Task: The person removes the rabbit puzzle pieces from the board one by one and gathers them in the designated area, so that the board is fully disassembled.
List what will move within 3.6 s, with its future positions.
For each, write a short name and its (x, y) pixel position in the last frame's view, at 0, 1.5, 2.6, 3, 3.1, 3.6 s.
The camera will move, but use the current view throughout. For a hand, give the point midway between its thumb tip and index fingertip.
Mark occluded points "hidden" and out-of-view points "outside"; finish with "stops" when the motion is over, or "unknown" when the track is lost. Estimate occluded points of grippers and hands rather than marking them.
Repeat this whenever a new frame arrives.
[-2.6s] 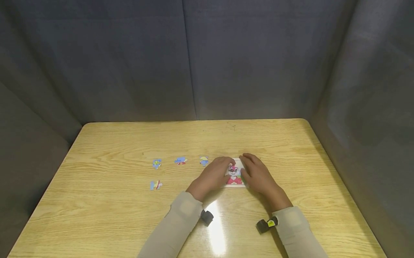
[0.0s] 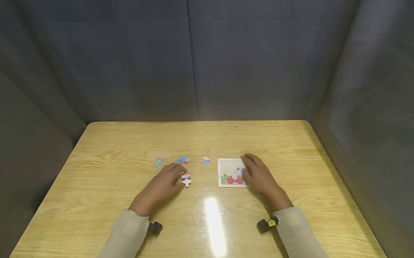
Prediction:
left hand: (187, 176) (184, 177) (185, 174) (196, 168) (200, 166) (225, 168)

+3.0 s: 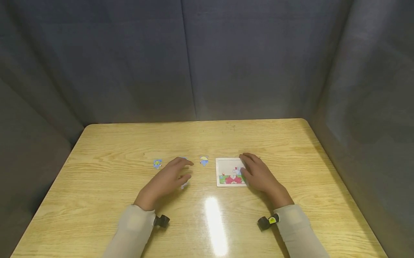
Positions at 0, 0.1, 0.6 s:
left hand: (194, 168) (198, 166) (223, 168)

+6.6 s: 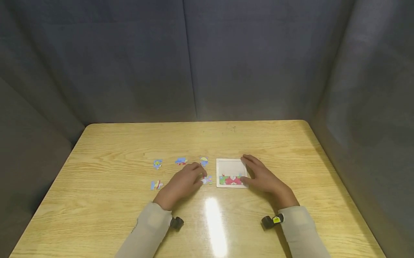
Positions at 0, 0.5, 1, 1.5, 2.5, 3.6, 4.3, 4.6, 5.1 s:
green corner puzzle piece with blue and red edges: (223, 180) (223, 180) (223, 180) (225, 180) (226, 179) (227, 178) (208, 191) (189, 201) (168, 210)
left hand: (205, 176) (218, 174) (225, 176) (225, 176) (225, 173) (225, 173) (207, 186) (191, 196) (171, 204)

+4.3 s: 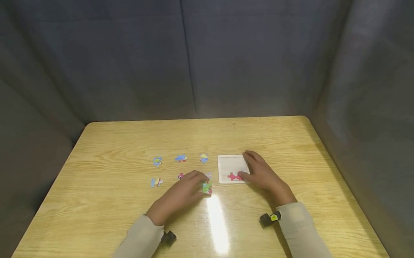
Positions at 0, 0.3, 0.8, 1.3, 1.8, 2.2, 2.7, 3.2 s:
green corner puzzle piece with blue and red edges: (207, 188) (188, 198) (168, 207) (156, 210) stops
left hand: (207, 183) (190, 193) (170, 202) (159, 205) (158, 206) (158, 206) (158, 206) (166, 196)

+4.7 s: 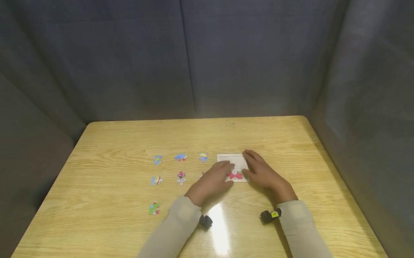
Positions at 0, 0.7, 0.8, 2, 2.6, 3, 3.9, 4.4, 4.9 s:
red and white puzzle piece: (234, 176) (235, 175) (234, 175) (232, 173) (219, 183) (203, 191) (185, 201) stops
left hand: (232, 170) (231, 173) (230, 173) (228, 170) (215, 178) (200, 185) (183, 195) stops

